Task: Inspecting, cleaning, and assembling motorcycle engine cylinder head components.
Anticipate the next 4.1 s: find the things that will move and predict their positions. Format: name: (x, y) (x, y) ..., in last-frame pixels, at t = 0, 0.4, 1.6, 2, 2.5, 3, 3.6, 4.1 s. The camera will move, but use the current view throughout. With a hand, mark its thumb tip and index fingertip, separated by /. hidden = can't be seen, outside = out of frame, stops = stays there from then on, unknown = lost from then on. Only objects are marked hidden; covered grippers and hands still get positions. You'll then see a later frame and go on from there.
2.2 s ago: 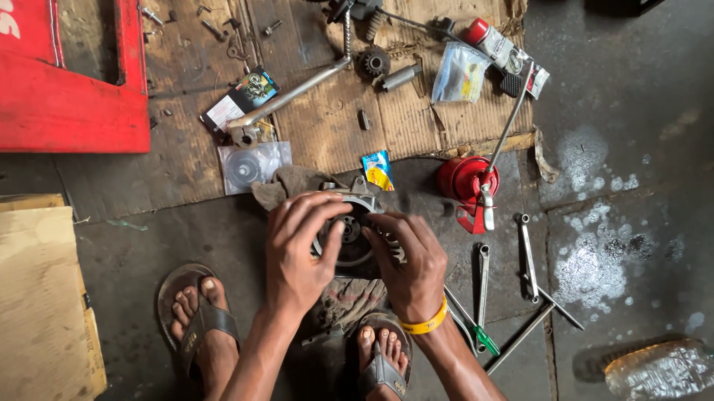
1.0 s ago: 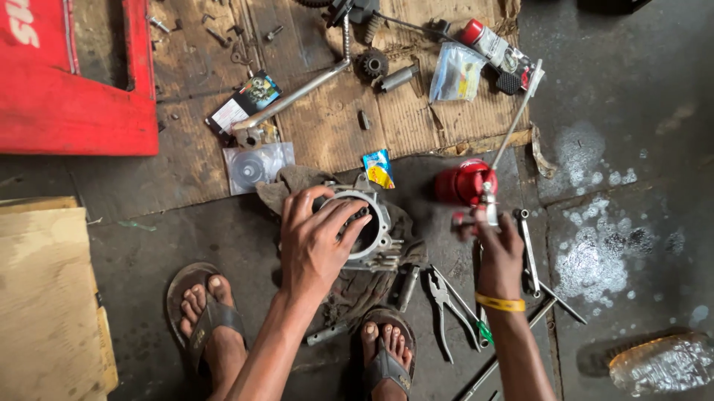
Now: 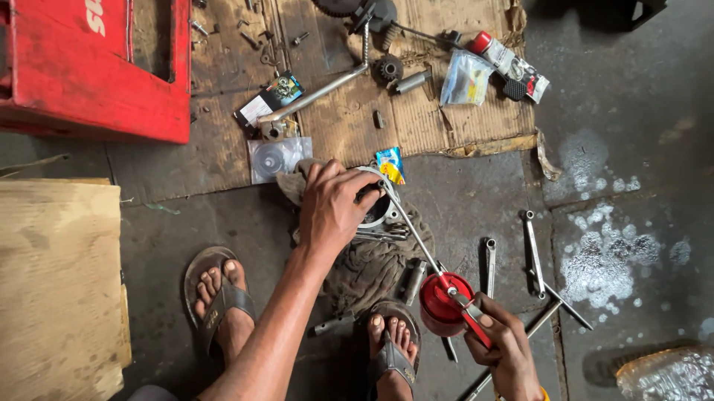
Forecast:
red oil can with long spout: (447, 303) (447, 303) (473, 181) stops
finned metal cylinder head: (370, 203) (370, 203) (369, 216) (367, 217) stops
left hand: (379, 192)/(375, 179) (380, 193)/(376, 178) (374, 206)/(371, 179) (367, 213)/(371, 177) (358, 215)/(368, 170) (356, 218)/(368, 169) (362, 213)/(370, 182) (371, 201)/(366, 189)
right hand: (486, 319)/(463, 314) (484, 319)/(458, 309) (497, 221)/(499, 215) (385, 227)/(396, 196) (377, 210)/(376, 189) (373, 212)/(377, 194) (372, 205)/(386, 202) (394, 216)/(399, 201)

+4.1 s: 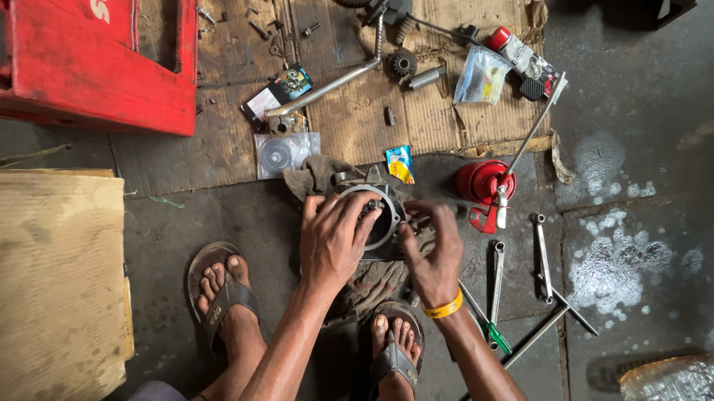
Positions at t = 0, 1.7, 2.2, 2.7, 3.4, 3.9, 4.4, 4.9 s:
red oil can with long spout: (485, 185) (485, 185) (485, 185) (485, 185) (470, 165) (431, 283) (437, 292) (478, 249)
finned metal cylinder head: (370, 219) (348, 179) stops
short steel rocker shaft: hidden hidden hidden hidden (327, 147) (357, 164) (357, 178) hidden
left hand: (379, 211)/(374, 198) (280, 10)/outside outside outside (317, 152)/(337, 139) (347, 162)/(366, 158) (347, 167)/(373, 171) (356, 160)/(361, 159)

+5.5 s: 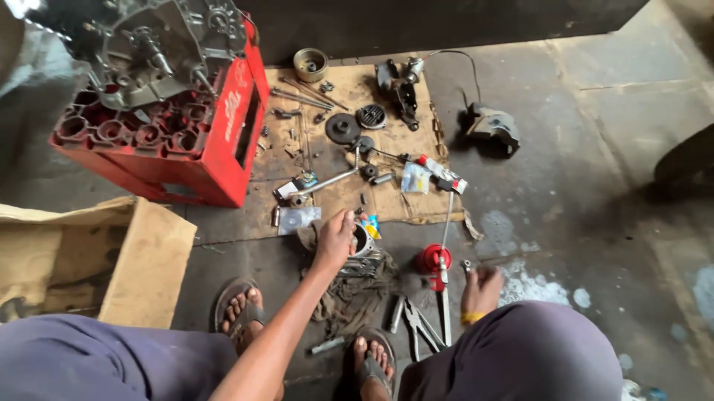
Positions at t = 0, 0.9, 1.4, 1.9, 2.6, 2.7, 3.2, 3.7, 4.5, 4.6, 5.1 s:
small dark rocker arm: hidden (411, 185) (413, 196) (404, 189) (404, 184) (401, 197) (404, 196) (415, 184) (409, 176) stops
left hand: (352, 213)/(365, 220) (390, 203)/(396, 212) (389, 212)/(396, 198) (379, 199)/(394, 186) (389, 198)/(399, 183) (385, 198)/(394, 187) (395, 208)/(404, 201) (399, 189)/(405, 179) stops
right hand: (472, 272)/(482, 272) (410, 198)/(415, 189) (408, 202)/(412, 202) (407, 199)/(403, 185) (404, 189)/(402, 179) (408, 196)/(407, 186) (405, 198)/(405, 186) (412, 192)/(413, 177) stops

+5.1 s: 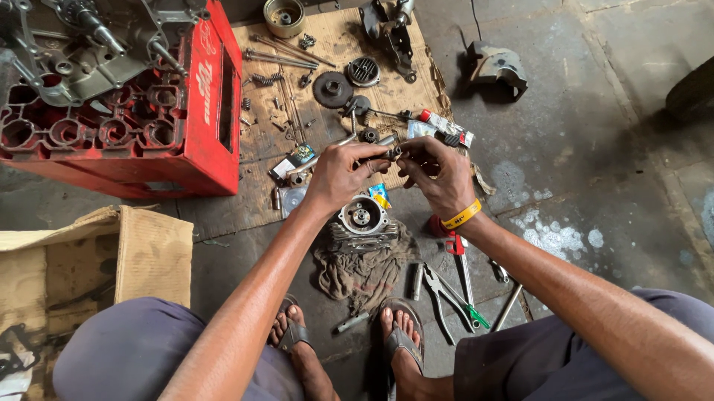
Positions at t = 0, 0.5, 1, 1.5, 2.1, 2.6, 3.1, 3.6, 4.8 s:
left hand: (382, 165)/(386, 149) (374, 172)/(385, 158) (370, 174)/(385, 157) (389, 169)/(395, 160) (389, 162)/(392, 166) (384, 159)/(394, 159) (390, 169)/(390, 155) (387, 169)/(387, 154) (383, 171)/(388, 157)

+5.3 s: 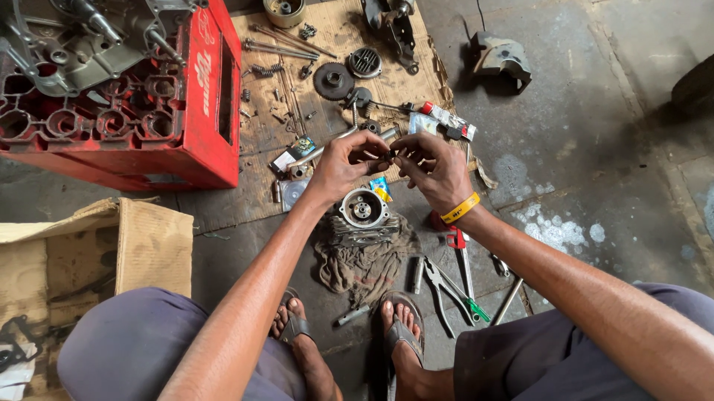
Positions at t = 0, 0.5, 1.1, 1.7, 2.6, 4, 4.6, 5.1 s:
small dark rocker arm: (395, 155) (394, 156) (392, 158) (388, 161) (386, 175) (383, 191) (382, 186) (370, 184)
left hand: (384, 165)/(388, 152) (382, 166)/(386, 155) (386, 169)/(387, 155) (383, 170)/(385, 158) (334, 163)/(342, 149) (331, 244)/(330, 243) (332, 178)/(333, 179) (361, 190)/(372, 162)
right hand: (396, 160)/(395, 146) (394, 163)/(392, 148) (393, 165)/(391, 149) (389, 167)/(387, 151) (391, 171)/(389, 162) (383, 195)/(383, 187) (384, 189)/(383, 180) (380, 189)/(377, 178)

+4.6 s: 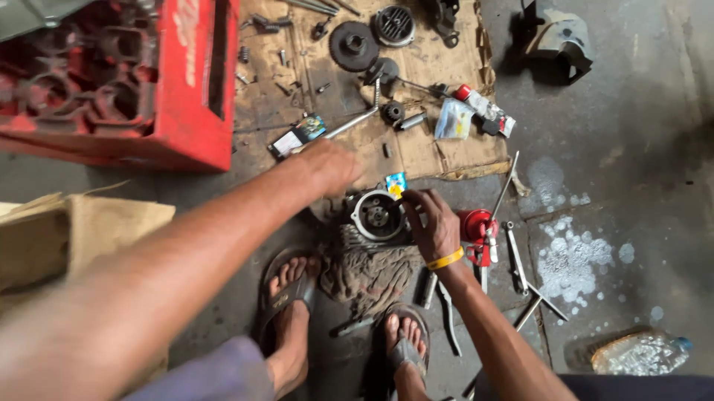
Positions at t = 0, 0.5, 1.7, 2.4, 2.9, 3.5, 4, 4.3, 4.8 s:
finned metal cylinder head: (378, 219) (378, 219) (383, 228) (378, 229) (376, 230) (366, 241) (369, 238) stops
short steel rocker shaft: hidden hidden (419, 184) (409, 179) (403, 169) (357, 159) (310, 182) (317, 171) (317, 171)
small dark rocker arm: (402, 202) (388, 197) (400, 211) (397, 210) (398, 211) hidden hidden hidden hidden
left hand: (340, 180)/(341, 179) (376, 205)/(394, 171) (400, 208)/(397, 190) (398, 201)/(391, 191) (388, 194)/(381, 185) (332, 187)/(322, 181) (297, 187)/(290, 185) (278, 173)/(263, 168) (283, 176)/(274, 172)
right hand: (404, 205)/(404, 194) (399, 206)/(397, 191) (401, 212)/(400, 206) (399, 215)/(396, 213) (400, 215)/(397, 214) (401, 216)/(397, 216) (403, 214)/(399, 212) stops

